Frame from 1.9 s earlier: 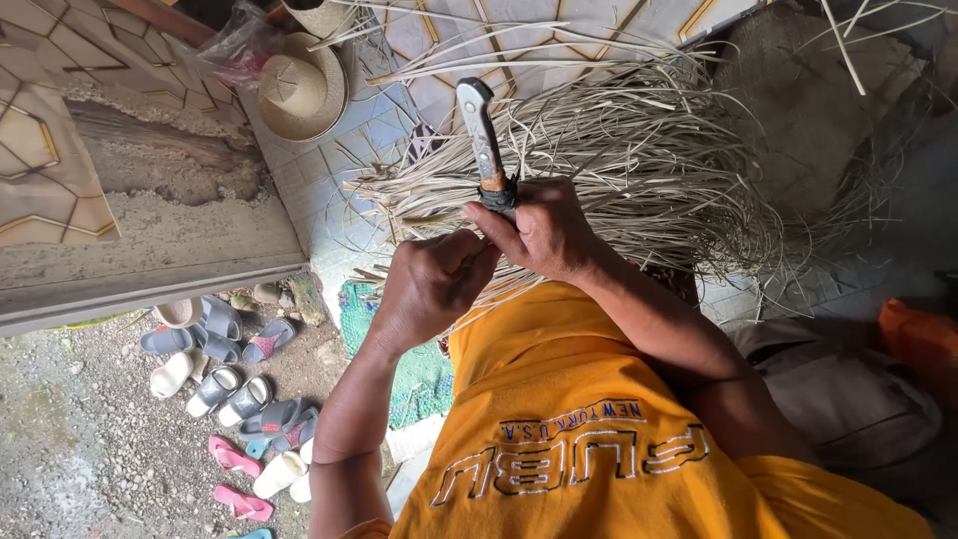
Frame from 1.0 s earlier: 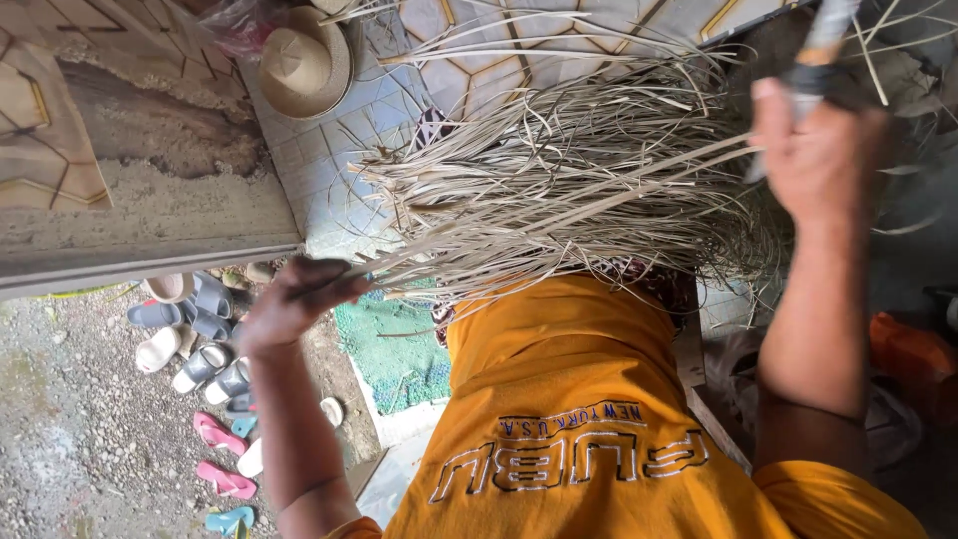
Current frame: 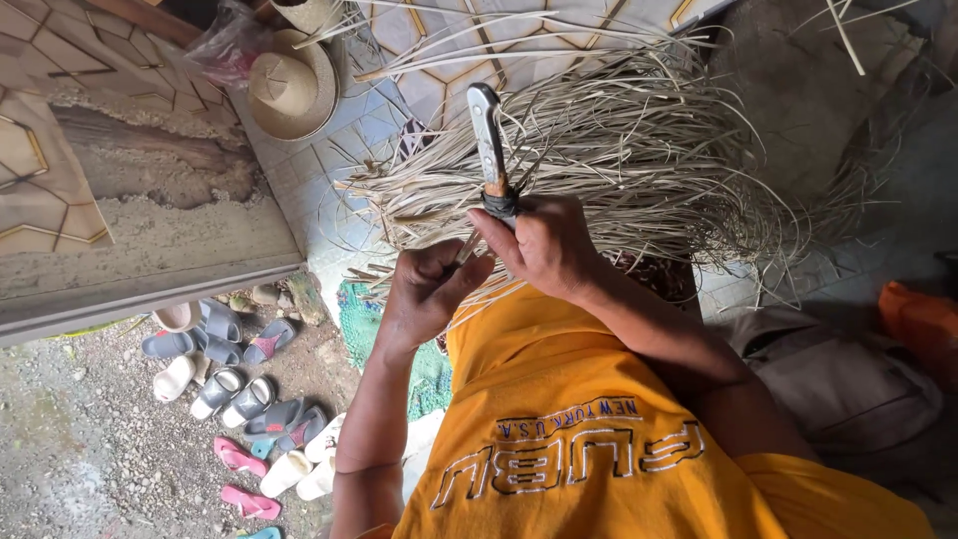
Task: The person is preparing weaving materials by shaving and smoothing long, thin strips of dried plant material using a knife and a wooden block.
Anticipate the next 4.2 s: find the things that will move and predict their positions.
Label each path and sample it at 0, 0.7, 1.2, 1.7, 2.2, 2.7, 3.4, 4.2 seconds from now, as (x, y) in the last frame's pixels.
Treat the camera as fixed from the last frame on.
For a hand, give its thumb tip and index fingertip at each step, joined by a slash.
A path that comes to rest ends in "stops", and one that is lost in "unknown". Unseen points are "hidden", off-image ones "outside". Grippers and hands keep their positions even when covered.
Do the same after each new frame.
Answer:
knife with black wrapped band: (498, 199) (713, 115) (604, 181) (629, 146) (592, 174) (527, 182) (643, 102) (588, 120)
small bunch of dried plant strips: (470, 244) (510, 223) (576, 227) (551, 234) (514, 237) (505, 241) (341, 215) (483, 217)
left hand: (484, 265)/(471, 290) (350, 287)/(348, 298) (567, 240)/(567, 240) (494, 264)/(495, 277) (478, 262)/(475, 270) (488, 259)/(487, 272) (446, 263)/(456, 252) (391, 250)/(402, 242)
right hand: (469, 217)/(515, 244) (684, 124)/(689, 166) (564, 187)/(596, 207) (587, 153)/(613, 180) (551, 176)/(540, 176) (500, 192)/(535, 207) (600, 120)/(578, 140) (568, 154)/(590, 185)

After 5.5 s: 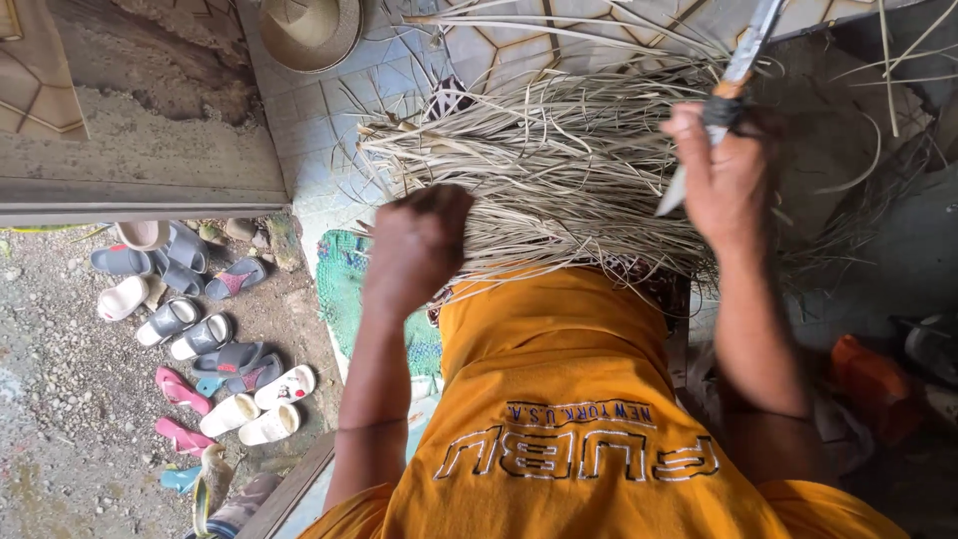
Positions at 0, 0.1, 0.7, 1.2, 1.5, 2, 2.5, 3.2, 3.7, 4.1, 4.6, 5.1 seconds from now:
knife with black wrapped band: (721, 111) (644, 147) (699, 111) (637, 133) (651, 130) (697, 133) (668, 119) (581, 131) (675, 125) (649, 120) (672, 118) (579, 148)
small bunch of dried plant strips: (554, 171) (555, 193) (537, 204) (605, 181) (592, 193) (562, 190) (562, 186) (443, 206) (544, 175) (569, 182) (524, 162) (546, 183)
left hand: (455, 208)/(468, 201) (510, 209)/(511, 222) (422, 233)/(430, 240) (598, 192)/(588, 197) (560, 205)/(548, 217) (486, 211)/(483, 218) (501, 203)/(500, 210) (561, 204)/(562, 211) (449, 172)/(456, 176) (532, 195)/(533, 199) (402, 151)/(420, 158) (532, 201)/(532, 204)
right hand: (685, 109)/(672, 119) (592, 150)/(584, 158) (660, 118)/(667, 150) (599, 131)/(622, 167) (612, 131)/(628, 157) (661, 135)/(646, 145) (634, 123)/(638, 173) (560, 170)/(587, 210) (643, 154)/(650, 184) (611, 140)/(593, 167) (638, 146)/(647, 184) (542, 150)/(550, 168)

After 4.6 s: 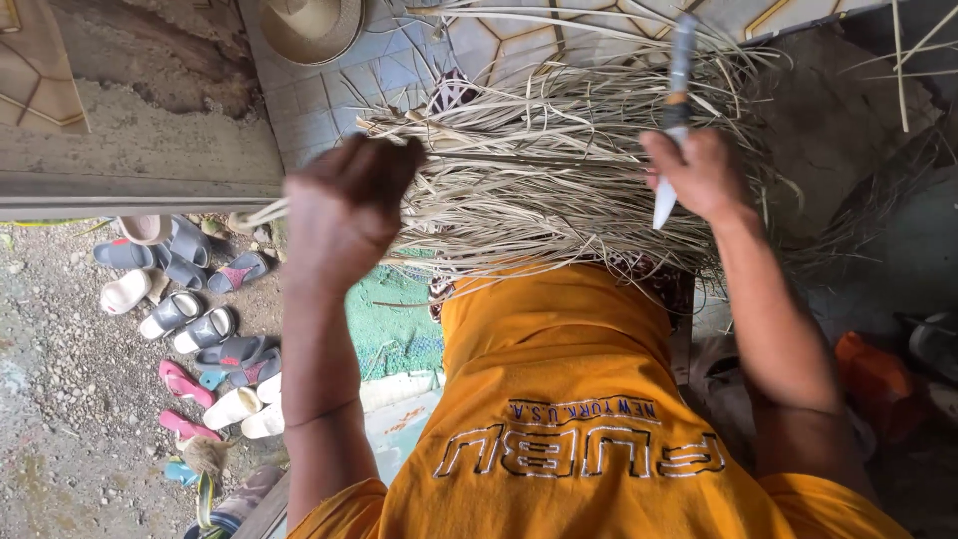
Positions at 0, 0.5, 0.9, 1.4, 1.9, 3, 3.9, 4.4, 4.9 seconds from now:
knife with black wrapped band: (675, 114) (580, 145) (636, 123) (625, 149) (635, 137) (580, 138) (556, 135) (545, 136) (709, 103)
small bunch of dried plant strips: (524, 159) (547, 180) (515, 195) (590, 189) (572, 195) (528, 207) (558, 203) (546, 198) (526, 152)
left hand: (400, 148)/(418, 155) (532, 198)/(533, 202) (426, 211)/(435, 222) (597, 202)/(578, 201) (536, 214)/(524, 223) (489, 226)/(491, 240) (530, 216)/(534, 205) (516, 204)/(517, 208) (355, 153)/(366, 166)
right hand: (639, 143)/(649, 181) (542, 147)/(551, 166) (598, 132)/(611, 171) (589, 155)/(614, 186) (599, 147)/(615, 171) (547, 145)/(573, 188) (532, 177)/(559, 209) (522, 184)/(553, 216) (684, 126)/(682, 153)

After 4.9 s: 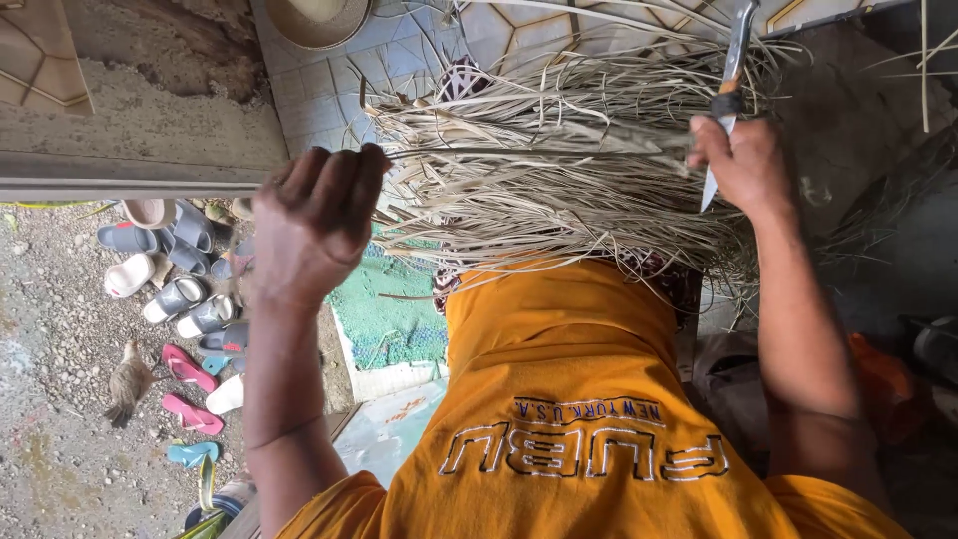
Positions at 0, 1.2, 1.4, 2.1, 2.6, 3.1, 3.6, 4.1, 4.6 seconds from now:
knife with black wrapped band: (726, 103) (836, 47) (696, 114) (584, 125) (753, 88) (690, 116) (679, 137) (741, 112) (828, 92)
small bunch of dried plant strips: (539, 148) (582, 106) (553, 144) (533, 187) (530, 173) (506, 164) (634, 188) (609, 186) (598, 178)
left hand: (364, 143)/(376, 158) (375, 125)/(390, 118) (499, 153)/(497, 168) (501, 200)/(500, 217) (363, 215)/(372, 203) (453, 166)/(446, 130) (625, 205)/(615, 213) (521, 218)/(526, 228) (434, 218)/(438, 225)
right hand: (699, 126)/(696, 154) (797, 54)/(787, 72) (653, 117)/(615, 132) (538, 132)/(570, 168) (725, 93)/(720, 142) (660, 124)/(656, 170) (645, 139)/(659, 165) (709, 114)/(703, 161) (797, 93)/(780, 137)

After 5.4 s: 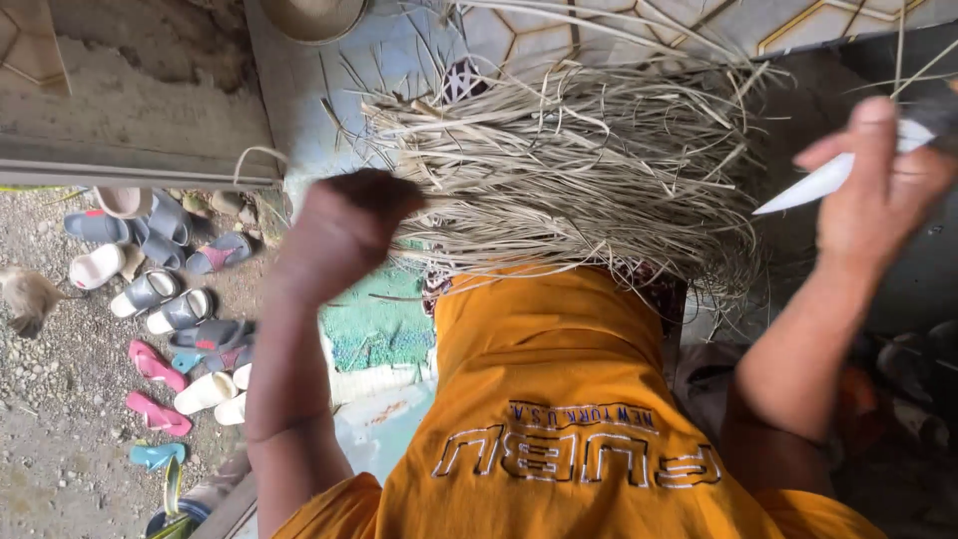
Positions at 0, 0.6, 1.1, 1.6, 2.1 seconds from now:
knife with black wrapped band: (913, 132) (575, 100) (746, 66) (580, 76) (716, 78)
small bunch of dried plant strips: (449, 201) (571, 162) (546, 136) (549, 157) (425, 111)
left hand: (395, 208)/(423, 196) (531, 178)/(537, 174) (398, 147)/(406, 152) (520, 165)/(519, 163) (126, 62)/(136, 74)
right hand: (880, 105)/(815, 153) (548, 140)/(579, 192) (708, 72)/(676, 106) (535, 120)/(558, 166) (681, 108)/(683, 131)

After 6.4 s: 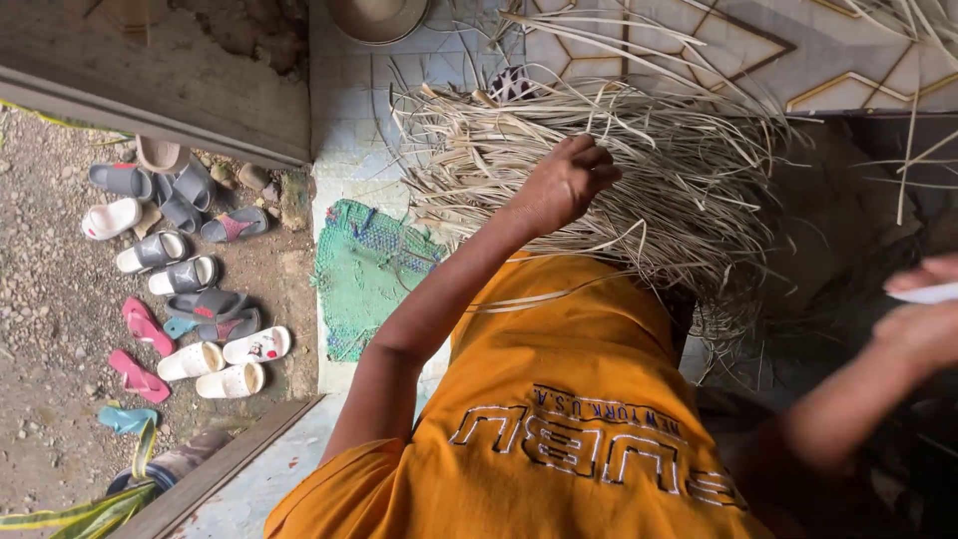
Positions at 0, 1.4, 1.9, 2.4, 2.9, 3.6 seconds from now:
knife with black wrapped band: (936, 293) (661, 152) (625, 142) (756, 95) (614, 157) (692, 129)
dried plant strip: (599, 132) (620, 202) (613, 188) (643, 185) (603, 187) (624, 187)
left hand: (601, 181)/(612, 173) (601, 216)/(607, 208) (599, 205)/(603, 203) (562, 219)/(566, 227) (597, 203)/(598, 202) (593, 201)/(599, 195)
right hand: outside/(930, 253) (635, 151)/(657, 197) (607, 144)/(620, 185) (733, 96)/(741, 142) (600, 159)/(618, 192) (675, 141)/(642, 182)

